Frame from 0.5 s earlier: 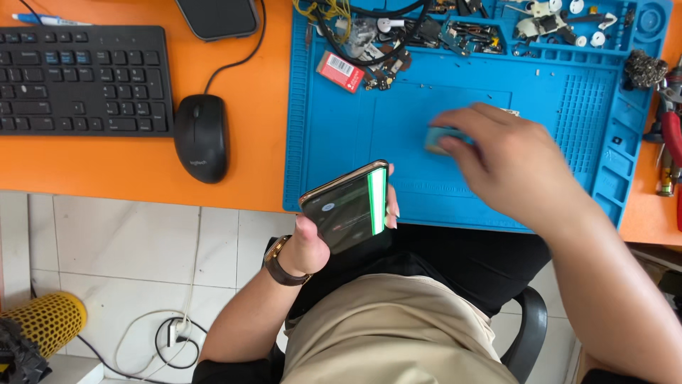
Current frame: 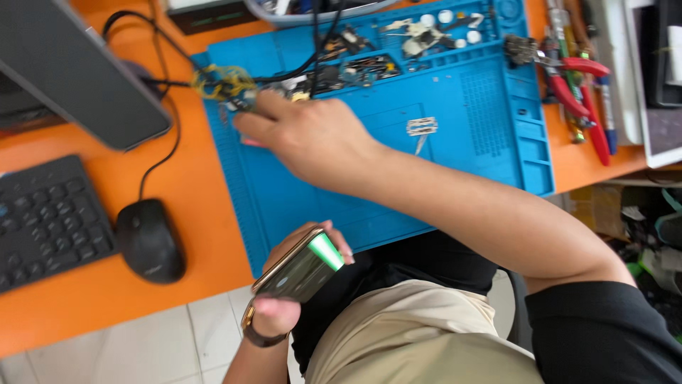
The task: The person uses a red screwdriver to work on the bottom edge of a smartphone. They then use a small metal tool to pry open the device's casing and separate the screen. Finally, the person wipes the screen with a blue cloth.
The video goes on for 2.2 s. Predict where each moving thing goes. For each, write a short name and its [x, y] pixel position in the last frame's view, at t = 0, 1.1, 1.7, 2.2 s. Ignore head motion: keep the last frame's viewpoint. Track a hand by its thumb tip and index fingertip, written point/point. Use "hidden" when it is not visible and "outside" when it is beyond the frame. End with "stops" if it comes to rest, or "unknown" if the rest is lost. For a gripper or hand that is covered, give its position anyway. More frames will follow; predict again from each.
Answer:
smartphone with green-striped screen: [300, 267] [308, 245] [326, 233] [312, 252]
left hand: [259, 310]/[330, 232] [271, 275]/[331, 206] [293, 259]/[344, 210] [275, 278]/[334, 215]
right hand: [249, 143]/[247, 127] [383, 211]/[379, 226] [394, 204]/[387, 210] [386, 221]/[378, 232]

